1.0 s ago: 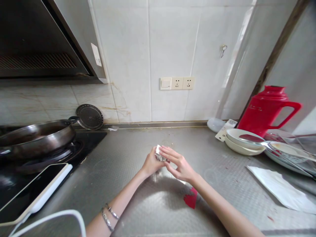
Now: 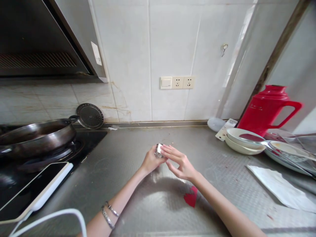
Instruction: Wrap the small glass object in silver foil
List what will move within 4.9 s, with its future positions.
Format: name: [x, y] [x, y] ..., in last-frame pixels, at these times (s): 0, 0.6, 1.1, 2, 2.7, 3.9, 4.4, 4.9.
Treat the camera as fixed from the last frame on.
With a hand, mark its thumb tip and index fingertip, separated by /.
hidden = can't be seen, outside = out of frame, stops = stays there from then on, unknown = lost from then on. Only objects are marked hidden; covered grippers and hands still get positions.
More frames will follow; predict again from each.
small clear glass: [159, 153] [161, 154] [161, 153] [162, 152] [165, 152] [163, 155] hidden hidden
small folded white wipe: [159, 148] [161, 147] [162, 146] [162, 142] [163, 142] [161, 146] stops
left hand: [168, 158]/[163, 148] [169, 160]/[165, 150] [170, 157]/[168, 152] [169, 154]/[167, 152] [171, 168]/[162, 141] [168, 164]/[163, 145] unknown
right hand: [167, 163]/[160, 152] [168, 159]/[159, 150] [172, 156]/[163, 150] [162, 166]/[163, 143] [164, 157]/[164, 144] [168, 159]/[162, 149] [171, 157]/[163, 150] [171, 158]/[163, 152]

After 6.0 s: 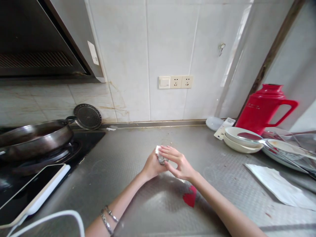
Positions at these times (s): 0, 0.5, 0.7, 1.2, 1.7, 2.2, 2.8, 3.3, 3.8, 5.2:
small clear glass: [161, 158] [160, 158] [162, 156] [157, 150] [160, 153] [161, 154] [159, 151] [159, 151] [163, 152] [160, 153]
small folded white wipe: [158, 149] [156, 150] [161, 147] [162, 143] [162, 144] [160, 147] [159, 152] [161, 142] stops
left hand: [171, 165]/[169, 149] [170, 165]/[168, 149] [169, 165]/[165, 148] [168, 156]/[162, 148] [170, 162]/[163, 146] [169, 162]/[164, 149] [168, 159]/[164, 151] [169, 157]/[164, 152] [170, 162]/[164, 146] [167, 163]/[161, 145]
right hand: [166, 161]/[158, 152] [165, 161]/[156, 152] [168, 157]/[161, 150] [168, 157]/[161, 148] [169, 154]/[162, 147] [167, 159]/[159, 151] [169, 162]/[159, 155] [167, 160]/[162, 145] [162, 163]/[164, 145] [167, 154]/[161, 147]

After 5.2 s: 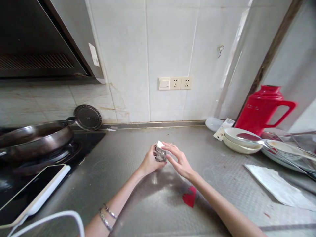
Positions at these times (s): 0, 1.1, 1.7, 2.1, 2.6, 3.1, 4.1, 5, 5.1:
left hand: [167, 163]/[161, 146] [168, 167]/[166, 148] [169, 162]/[164, 147] [171, 162]/[165, 149] [169, 159]/[164, 149] [169, 159]/[163, 152] [166, 155]/[165, 152] [170, 163]/[163, 143] [172, 168]/[159, 140]
right hand: [167, 155]/[161, 148] [168, 153]/[162, 148] [169, 154]/[163, 149] [169, 153]/[163, 148] [169, 153]/[162, 148] [167, 158]/[160, 153] [169, 156]/[161, 149] [163, 159]/[164, 142] [163, 158]/[164, 142]

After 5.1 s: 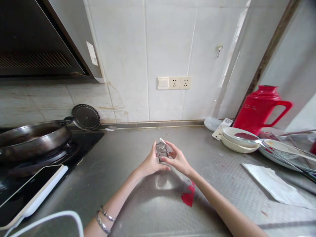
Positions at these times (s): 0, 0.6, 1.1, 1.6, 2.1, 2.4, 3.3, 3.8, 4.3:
small folded white wipe: [162, 140] [160, 143] [161, 144] [163, 145] [163, 146] [161, 145] [162, 148] [163, 150] [160, 154]
left hand: [170, 167]/[158, 140] [168, 164]/[161, 144] [167, 166]/[162, 146] [166, 166]/[161, 145] [167, 165]/[161, 146] [167, 167]/[164, 146] [169, 168]/[165, 148] [171, 168]/[164, 149] [170, 167]/[164, 151]
right hand: [162, 158]/[163, 142] [165, 157]/[162, 145] [167, 156]/[161, 147] [169, 155]/[162, 150] [169, 155]/[162, 150] [168, 155]/[161, 149] [169, 156]/[162, 153] [170, 158]/[163, 156] [167, 161]/[160, 158]

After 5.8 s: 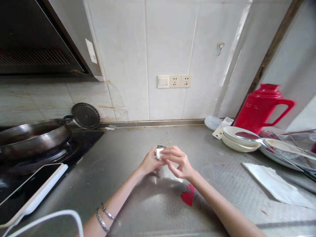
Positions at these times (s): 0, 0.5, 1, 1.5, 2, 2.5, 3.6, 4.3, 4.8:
small folded white wipe: [159, 153] [160, 152] [162, 147] [160, 140] [159, 143] hidden [162, 142] [158, 142] [157, 145]
left hand: [169, 161]/[164, 152] [168, 159]/[163, 152] [168, 160]/[163, 151] [165, 154]/[162, 148] [168, 161]/[165, 150] [169, 169]/[158, 140] [168, 162]/[160, 145] [165, 162]/[157, 144] [165, 161]/[157, 145]
right hand: [167, 160]/[159, 158] [167, 159]/[160, 157] [170, 155]/[162, 153] [166, 158]/[161, 142] [160, 165]/[161, 144] [159, 160]/[161, 143] [164, 152]/[162, 144] [163, 146]/[157, 143] [164, 152]/[158, 146]

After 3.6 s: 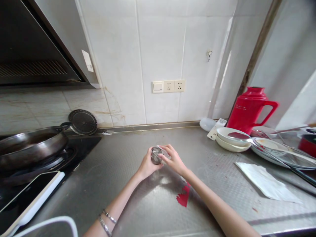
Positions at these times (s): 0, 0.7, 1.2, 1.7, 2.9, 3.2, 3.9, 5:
small folded white wipe: [158, 146] [154, 146] [153, 150] [154, 149] [156, 149] [152, 153] [155, 148] [156, 149]
right hand: [159, 156]/[158, 148] [158, 150]/[153, 147] [159, 155]/[153, 150] [159, 154]/[154, 150] [161, 151]/[156, 150] [159, 158]/[152, 154] [160, 153]/[154, 150] [160, 155]/[154, 152]

